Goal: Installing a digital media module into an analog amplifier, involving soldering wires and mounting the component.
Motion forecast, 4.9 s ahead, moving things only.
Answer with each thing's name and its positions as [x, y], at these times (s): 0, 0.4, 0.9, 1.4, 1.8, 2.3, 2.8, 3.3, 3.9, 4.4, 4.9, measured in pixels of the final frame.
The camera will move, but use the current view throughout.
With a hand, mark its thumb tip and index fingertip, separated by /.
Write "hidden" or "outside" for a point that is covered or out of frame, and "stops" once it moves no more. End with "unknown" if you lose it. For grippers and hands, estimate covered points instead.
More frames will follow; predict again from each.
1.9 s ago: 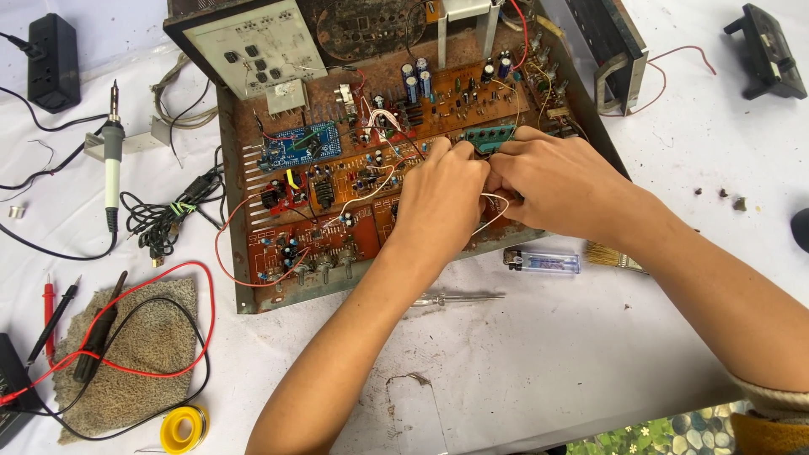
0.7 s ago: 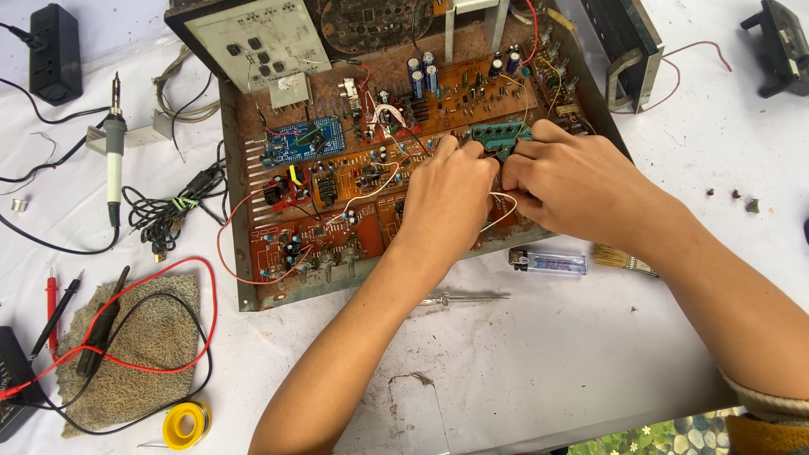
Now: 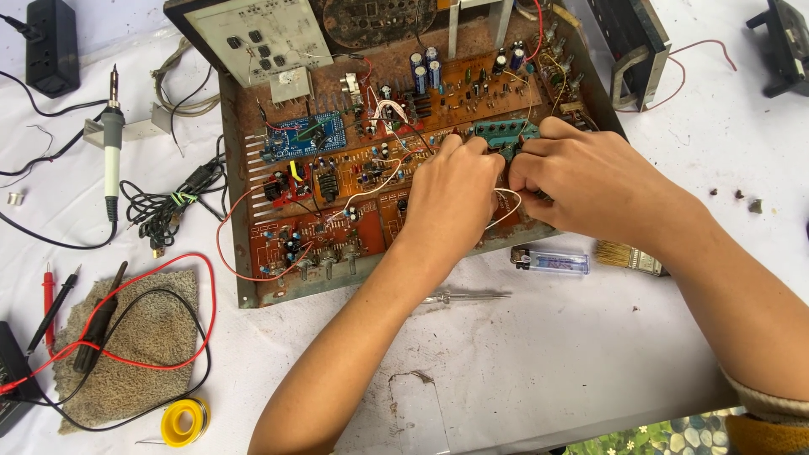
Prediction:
looped white wire: [514, 207] [515, 205] [516, 205] [496, 212] [488, 220] stops
left hand: [479, 188]/[486, 178] [477, 182]/[486, 178] [476, 182]/[483, 184] [473, 194]/[482, 188] [461, 189]/[479, 204] [458, 195]/[478, 204] [469, 197]/[479, 206] [464, 195]/[475, 203] [476, 193]/[478, 204] [467, 192]/[477, 206] [464, 195]/[479, 207]
right hand: [525, 192]/[533, 193] [525, 194]/[539, 196] [522, 195]/[530, 191] [521, 189]/[530, 197] [518, 189]/[524, 193] [517, 190]/[528, 198] [517, 187]/[527, 195] [510, 193]/[523, 198] [501, 197]/[523, 191] [548, 157]/[553, 162] [521, 179]/[522, 181]

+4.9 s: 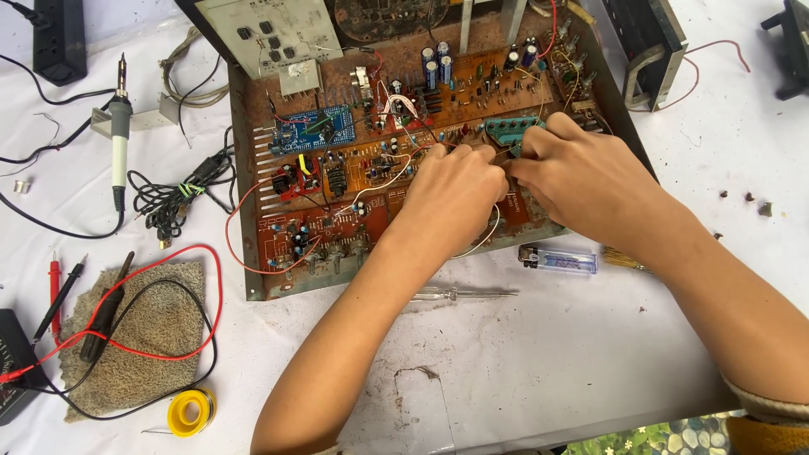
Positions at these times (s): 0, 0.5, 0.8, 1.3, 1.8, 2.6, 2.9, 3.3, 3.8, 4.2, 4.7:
small flat brown piece: hidden hidden hidden hidden hidden hidden [561, 155] [603, 105] [633, 87] [638, 81] [639, 76]
looped white wire: [497, 220] [496, 221] [496, 221] [497, 221] [499, 219] [501, 218] [511, 219] [520, 237] stops
left hand: [472, 192]/[487, 205] [477, 190]/[489, 203] [477, 189]/[484, 203] [472, 188]/[482, 202] [463, 191]/[489, 199] [463, 197]/[493, 201] [491, 224]/[519, 186] [524, 189]/[513, 184] [514, 194]/[513, 160] [496, 170]/[516, 161] [509, 187]/[523, 194]
right hand: [531, 178]/[531, 179] [522, 192]/[531, 180] [530, 199]/[543, 190] [559, 179]/[572, 178] [567, 173]/[580, 162] [542, 173]/[552, 168] [569, 158]/[579, 152] [629, 116]/[631, 105] [658, 97]/[668, 90] [660, 91]/[671, 86] [658, 89]/[673, 84]

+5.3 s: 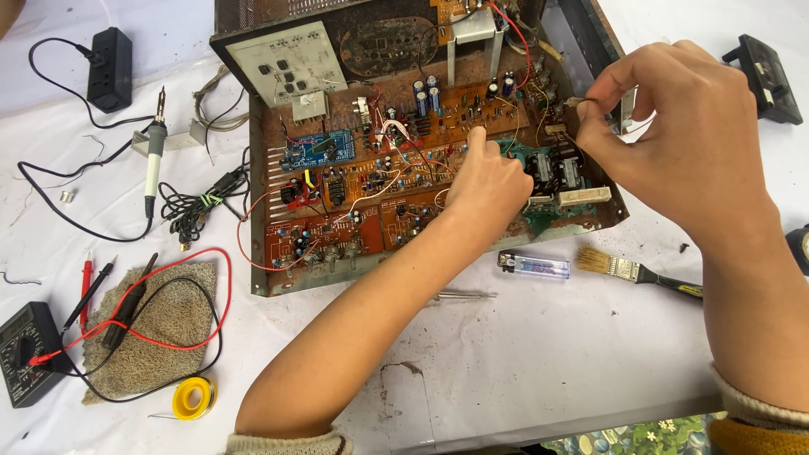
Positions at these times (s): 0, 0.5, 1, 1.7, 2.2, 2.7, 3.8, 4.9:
small flat brown piece: [575, 101] [578, 103] [578, 104] [583, 101] [583, 101] [587, 101] [582, 104] [523, 176]
left hand: [487, 203]/[496, 208] [479, 206]/[485, 208] [482, 201]/[479, 207] [476, 189]/[498, 187] [491, 204]/[492, 206] [502, 207]/[493, 201] unknown
right hand: [591, 112]/[600, 108] [593, 113]/[603, 111] [596, 113]/[604, 113] [602, 112]/[613, 109] [603, 110]/[614, 108] [600, 108]/[616, 109] [591, 114]/[605, 113] [535, 172]/[536, 160]

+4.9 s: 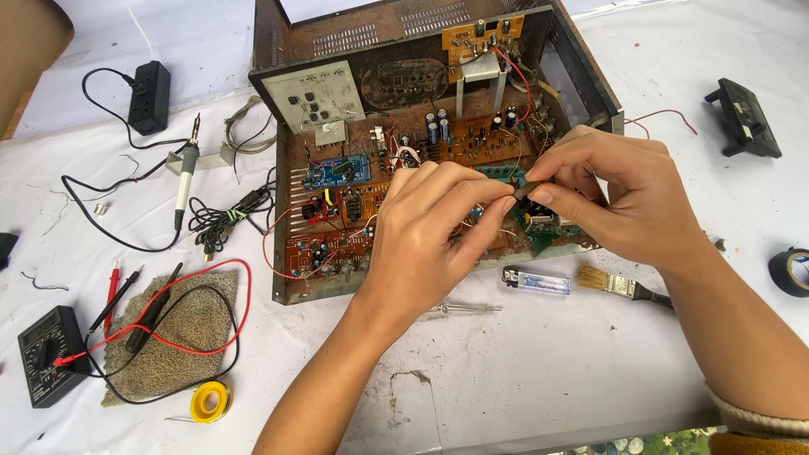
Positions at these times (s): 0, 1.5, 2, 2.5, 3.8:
small flat brown piece: [523, 191] [520, 206] [512, 220] [525, 206] [510, 207]
left hand: [508, 199]/[507, 193] [504, 216]/[504, 209] [482, 222]/[483, 232] [506, 207]/[492, 221] [480, 201]/[478, 210]
right hand: [534, 189]/[535, 178] [528, 208]/[532, 196] [523, 223]/[522, 210] [528, 213]/[537, 198] [523, 209]/[531, 204]

